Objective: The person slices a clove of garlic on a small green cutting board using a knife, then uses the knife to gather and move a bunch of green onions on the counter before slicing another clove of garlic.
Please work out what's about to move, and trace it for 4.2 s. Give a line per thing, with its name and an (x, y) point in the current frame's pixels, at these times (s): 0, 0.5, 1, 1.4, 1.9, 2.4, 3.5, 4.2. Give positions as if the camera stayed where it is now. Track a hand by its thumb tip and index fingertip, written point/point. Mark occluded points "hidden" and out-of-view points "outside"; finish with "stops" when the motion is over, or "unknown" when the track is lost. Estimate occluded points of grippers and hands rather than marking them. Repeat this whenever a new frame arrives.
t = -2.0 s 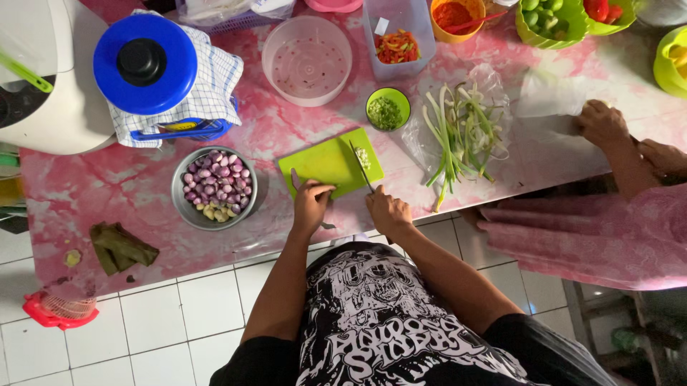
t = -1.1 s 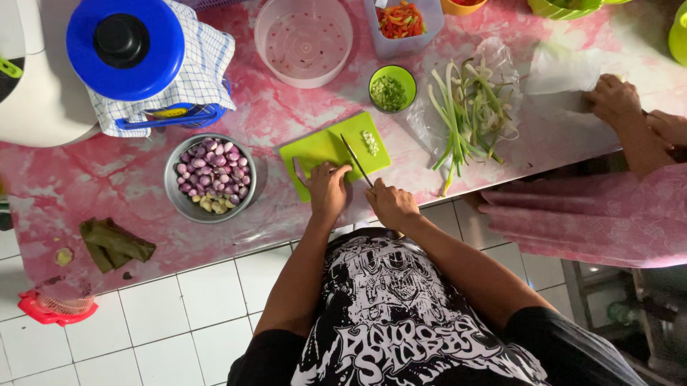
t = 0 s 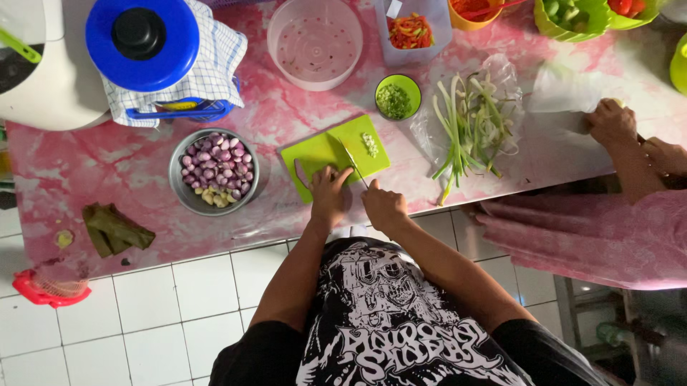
kitchen knife: (355, 167) (357, 169) (354, 165) (354, 166) (354, 165) (355, 167) (375, 165) (362, 169)
right hand: (363, 198)/(378, 194) (364, 201)/(380, 196) (362, 198)/(378, 194) (361, 197)/(376, 192) (363, 200)/(377, 195) (364, 200)/(378, 196) (377, 193)/(390, 190) (367, 201)/(380, 198)

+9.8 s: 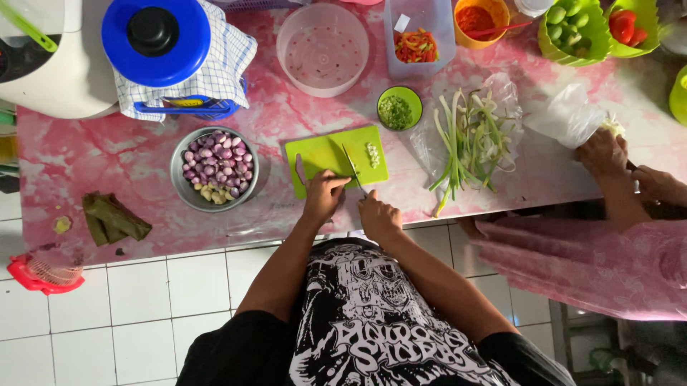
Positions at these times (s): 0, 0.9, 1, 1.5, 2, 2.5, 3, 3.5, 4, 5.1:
kitchen knife: (354, 172) (366, 166) (365, 167) (363, 170) (366, 181) (361, 167) (379, 177) (386, 166) (382, 169) (371, 169)
left hand: (343, 187)/(349, 179) (342, 187)/(346, 180) (342, 187)/(347, 180) (340, 193)/(350, 176) (343, 188)/(350, 174) (341, 188)/(349, 173) (344, 182)/(345, 171) (364, 184)/(364, 181) (353, 172)/(348, 162) (336, 181)/(334, 173)
right hand: (358, 204)/(372, 203) (368, 196)/(382, 196) (368, 197)/(382, 196) (366, 199)/(380, 200) (368, 216)/(385, 214) (365, 203)/(373, 202) (380, 206)/(391, 206) (388, 195)/(397, 194) (386, 198)/(395, 198) (375, 199)/(387, 200)

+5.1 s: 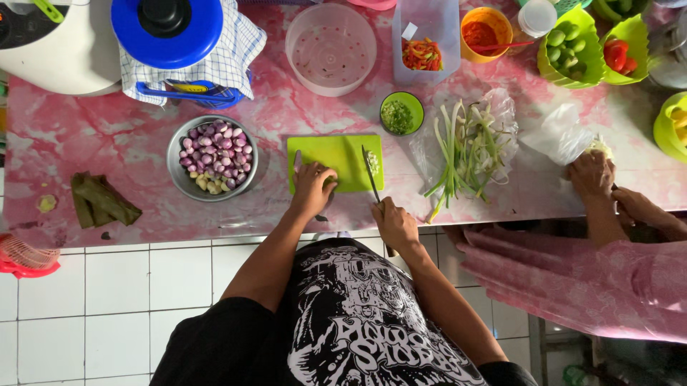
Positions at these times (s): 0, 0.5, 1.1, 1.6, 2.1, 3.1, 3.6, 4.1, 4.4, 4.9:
kitchen knife: (371, 177) (349, 180) (346, 176) (346, 169) (344, 168) (343, 171) (345, 172) (343, 170) (344, 179) (344, 179)
right hand: (372, 206)/(384, 210) (356, 209)/(368, 208) (347, 209)/(364, 204) (348, 204)/(363, 197) (346, 201)/(361, 200) (346, 204)/(362, 200) (351, 209)/(361, 199) (346, 203)/(361, 201) (345, 215)/(361, 211) (347, 214)/(362, 209)

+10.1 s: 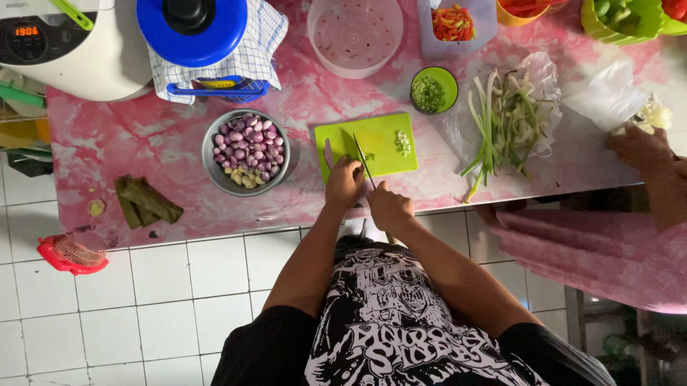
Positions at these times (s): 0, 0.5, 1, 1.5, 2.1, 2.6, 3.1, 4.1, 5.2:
kitchen knife: (365, 163) (362, 163) (364, 165) (362, 164) (363, 159) (383, 157) (381, 173) (408, 169) (435, 139)
small green cutting board: (366, 147) (366, 147) (366, 147) (366, 147) (366, 147) (366, 147) (371, 157) (365, 169) (405, 130)
pile of chopped white and green slices: (403, 143) (403, 143) (403, 143) (403, 143) (403, 143) (403, 143) (408, 153) (403, 152) (451, 102)
left hand: (361, 173)/(360, 167) (359, 172)/(359, 165) (358, 173)/(358, 166) (358, 170)/(356, 163) (354, 169)/(354, 167) (353, 172)/(350, 171) (332, 171)/(315, 165) (330, 193)/(333, 184) (360, 168)/(364, 159)
right hand: (368, 195)/(383, 194) (366, 199)/(381, 194) (367, 199)/(381, 197) (363, 201)/(378, 197) (367, 192)/(379, 192) (385, 188)/(397, 189) (387, 201)/(397, 202) (411, 204)/(424, 200) (457, 179)/(462, 163)

